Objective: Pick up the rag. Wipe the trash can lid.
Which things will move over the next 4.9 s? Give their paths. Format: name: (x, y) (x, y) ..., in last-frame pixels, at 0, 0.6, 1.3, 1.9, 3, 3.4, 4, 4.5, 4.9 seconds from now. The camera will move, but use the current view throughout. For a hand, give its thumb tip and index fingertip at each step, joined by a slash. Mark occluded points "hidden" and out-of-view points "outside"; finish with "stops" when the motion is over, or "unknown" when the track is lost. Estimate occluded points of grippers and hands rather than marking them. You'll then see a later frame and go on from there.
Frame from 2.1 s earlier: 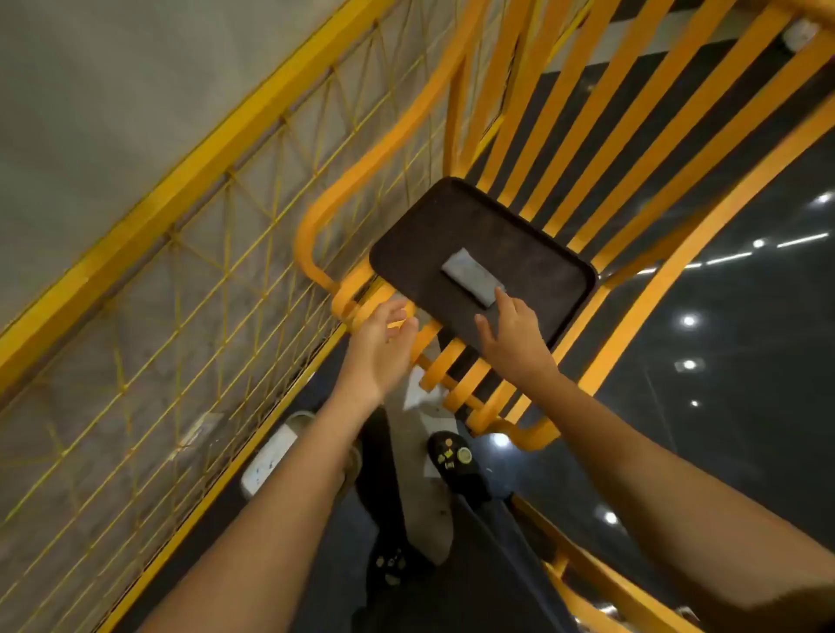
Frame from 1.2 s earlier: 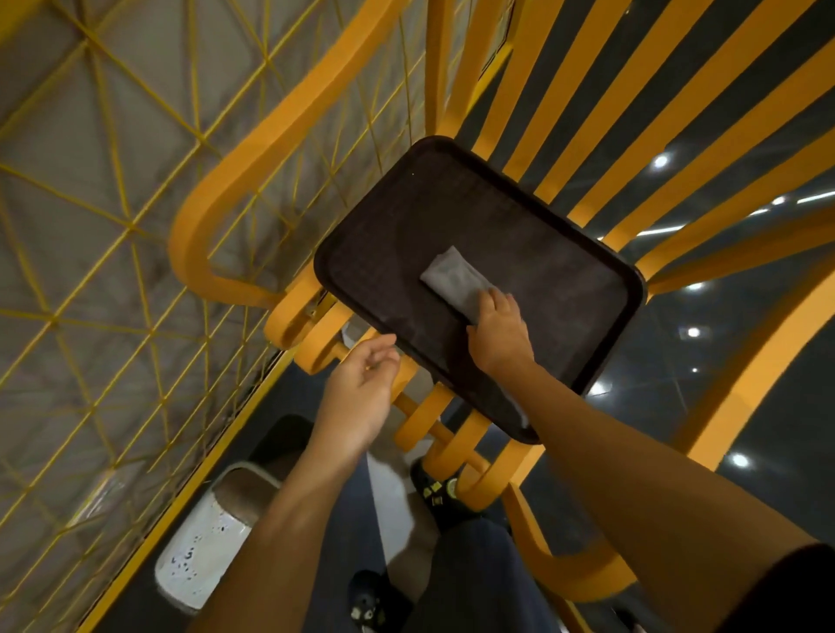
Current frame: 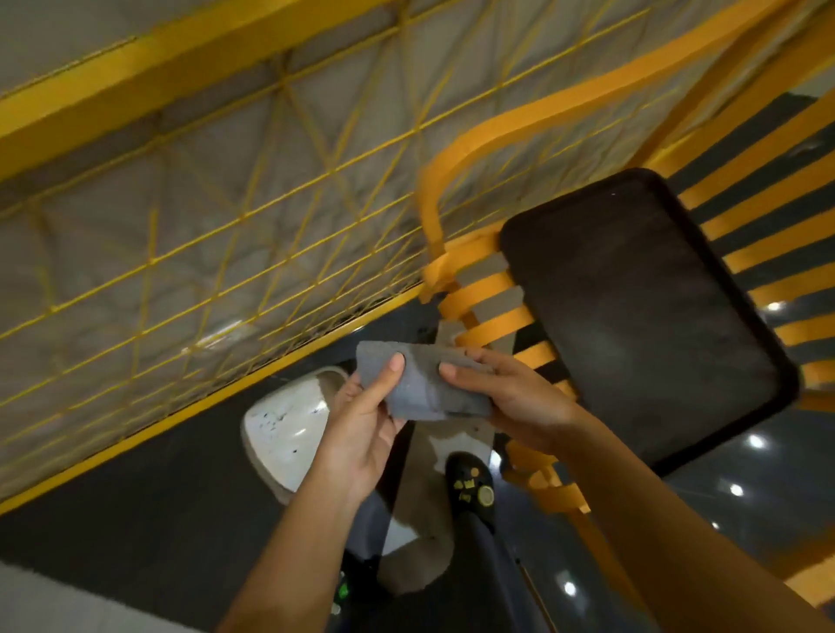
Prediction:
gray rag: (421, 381) (301, 493) outside outside (272, 430) (262, 427) (267, 429) (256, 416) (282, 404)
left hand: (398, 362)/(407, 347) (276, 478)/(295, 466) outside/(274, 611) outside (280, 431)/(279, 444) (269, 433)/(265, 439) (273, 439)/(268, 435) (263, 426)/(255, 423) (281, 417)/(276, 412)
right hand: (445, 362)/(421, 369) (286, 489)/(280, 478) outside outside (301, 441)/(297, 392) stops

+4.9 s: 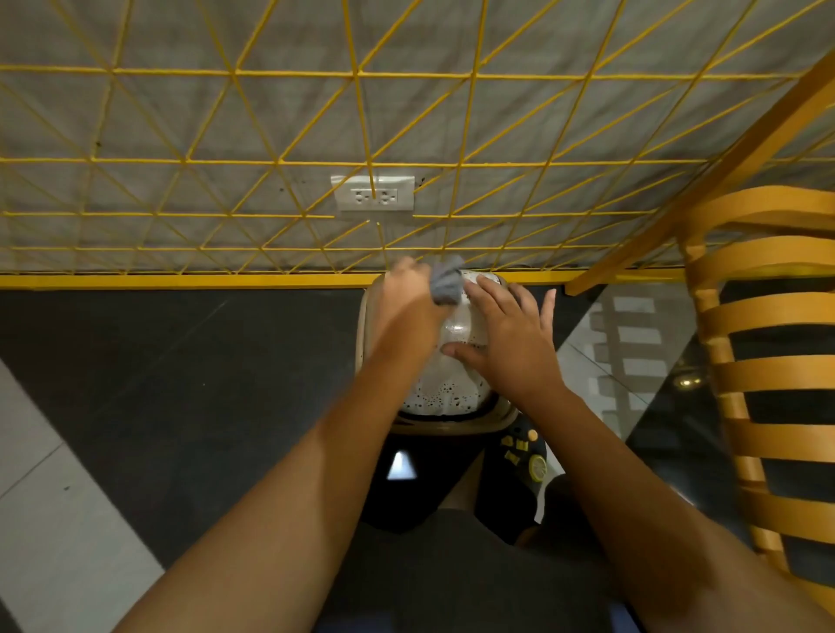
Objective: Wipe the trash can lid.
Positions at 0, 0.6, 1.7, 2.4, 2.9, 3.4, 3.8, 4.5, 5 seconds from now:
gray rag: (444, 281) (410, 266) (406, 295) (411, 335) (425, 329) (522, 287) (455, 311) (476, 298) (459, 297)
left hand: (439, 295)/(433, 286) (414, 280)/(406, 276) (405, 308)/(398, 310) (424, 331)/(416, 338) (441, 333)/(431, 314) (450, 341)/(435, 281) (453, 343)/(431, 278) (457, 347)/(434, 277) (456, 349)/(433, 278)
right hand: (442, 340)/(468, 274) (440, 344)/(467, 277) (443, 342)/(467, 276) (443, 340)/(465, 277) (446, 313)/(436, 292) (517, 297)/(520, 274) (462, 331)/(456, 299) (495, 314)/(478, 260) (475, 313)/(455, 281)

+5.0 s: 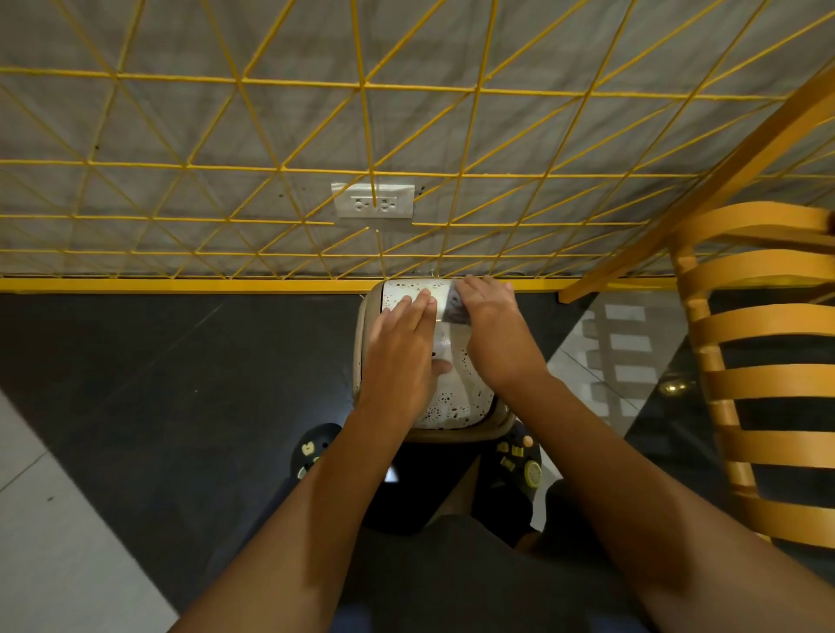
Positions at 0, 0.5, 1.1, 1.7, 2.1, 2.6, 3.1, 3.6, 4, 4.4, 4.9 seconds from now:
gray rag: (459, 303) (451, 327) (488, 320) (489, 349) (492, 359) (483, 366) (470, 357) (463, 354) (475, 299) (411, 303) (411, 314)
left hand: (457, 355)/(434, 284) (461, 353)/(438, 285) (458, 354)/(436, 285) (457, 355)/(437, 285) (457, 355)/(437, 285) (457, 354)/(438, 285) (453, 355)/(437, 288) (448, 347)/(436, 286) (436, 317)/(432, 271) (434, 308)/(416, 268) (425, 322)/(420, 272)
right hand: (476, 319)/(456, 287) (464, 345)/(450, 305) (509, 334)/(489, 281) (507, 374)/(489, 328) (523, 390)/(499, 342) (505, 383)/(484, 337) (489, 368)/(469, 318) (472, 365)/(459, 309) (476, 303)/(476, 292) (422, 305)/(410, 311) (465, 318)/(466, 288)

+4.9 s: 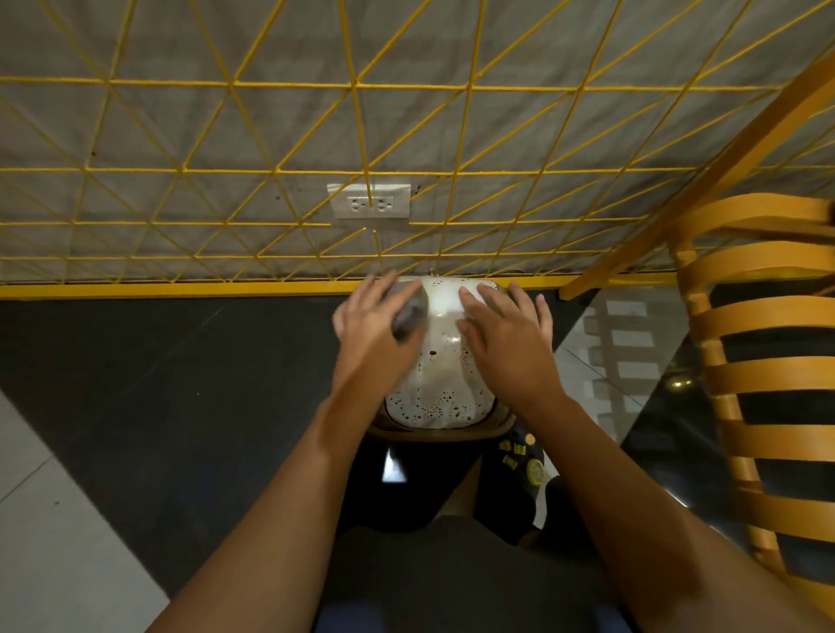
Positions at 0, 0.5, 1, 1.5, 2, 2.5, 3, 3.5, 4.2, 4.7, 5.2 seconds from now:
gray rag: (407, 313) (400, 311) (406, 332) (427, 313) (410, 264) (433, 283) (417, 276) (414, 275) (419, 306) (417, 288) (424, 296)
left hand: (422, 321)/(416, 271) (418, 315)/(408, 279) (410, 349)/(417, 318) (430, 322)/(435, 292) (426, 259)/(409, 266) (443, 280)/(438, 268) (427, 271)/(421, 265) (426, 269)/(420, 262) (420, 319)/(425, 293) (422, 284)/(424, 274) (423, 298)/(426, 283)

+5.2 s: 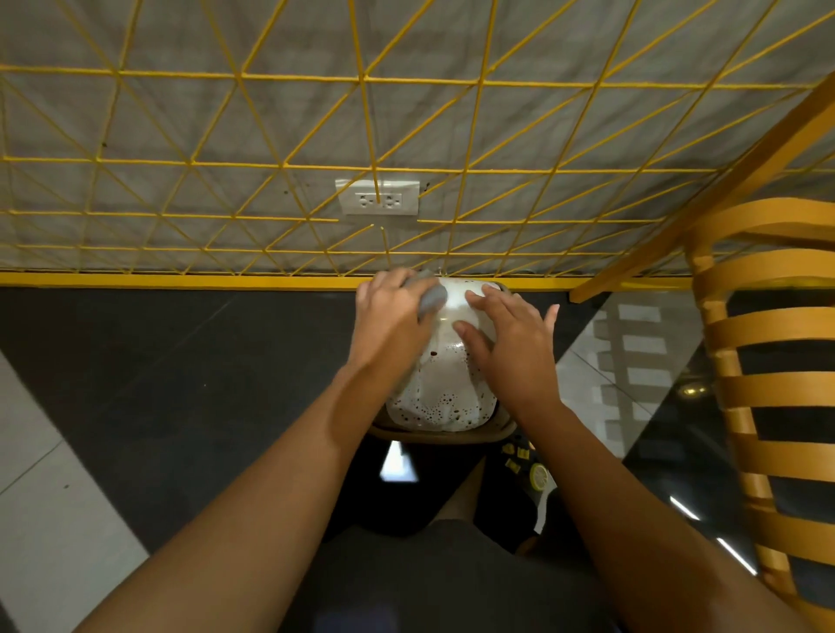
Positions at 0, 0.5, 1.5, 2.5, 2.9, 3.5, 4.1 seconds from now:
gray rag: (428, 296) (337, 328) (396, 318) (401, 336) (455, 434) (437, 359) (461, 333)
left hand: (427, 298)/(431, 282) (352, 315)/(336, 299) (397, 327)/(400, 305) (403, 346)/(403, 325) (467, 433)/(461, 412) (422, 331)/(426, 343) (435, 300)/(444, 277)
right hand: (460, 318)/(471, 290) (462, 318)/(473, 290) (436, 318)/(444, 277) (436, 318)/(444, 277) (445, 311)/(445, 278) (460, 317)/(454, 304) (471, 351)/(466, 311)

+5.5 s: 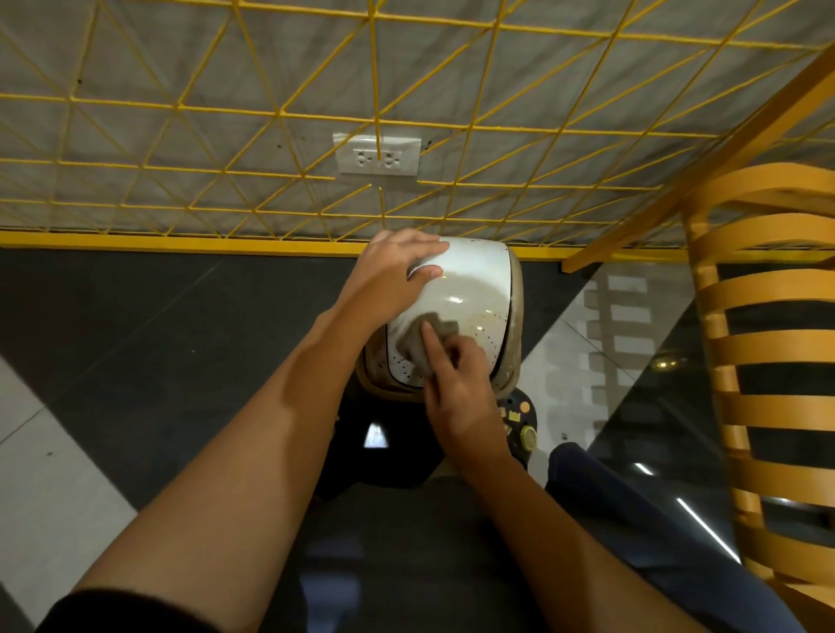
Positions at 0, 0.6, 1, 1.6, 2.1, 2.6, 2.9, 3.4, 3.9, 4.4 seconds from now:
gray rag: (429, 342) (491, 323) (478, 339) (495, 326) (498, 330) (494, 343) (496, 336) (486, 291) (440, 310) (422, 328)
right hand: (427, 368)/(425, 319) (485, 338)/(523, 296) (468, 354)/(506, 312) (487, 334)/(522, 303) (490, 334)/(518, 311) (487, 351)/(512, 326) (489, 342)/(517, 317) (483, 305)/(506, 265) (440, 325)/(453, 281) (421, 356)/(413, 310)

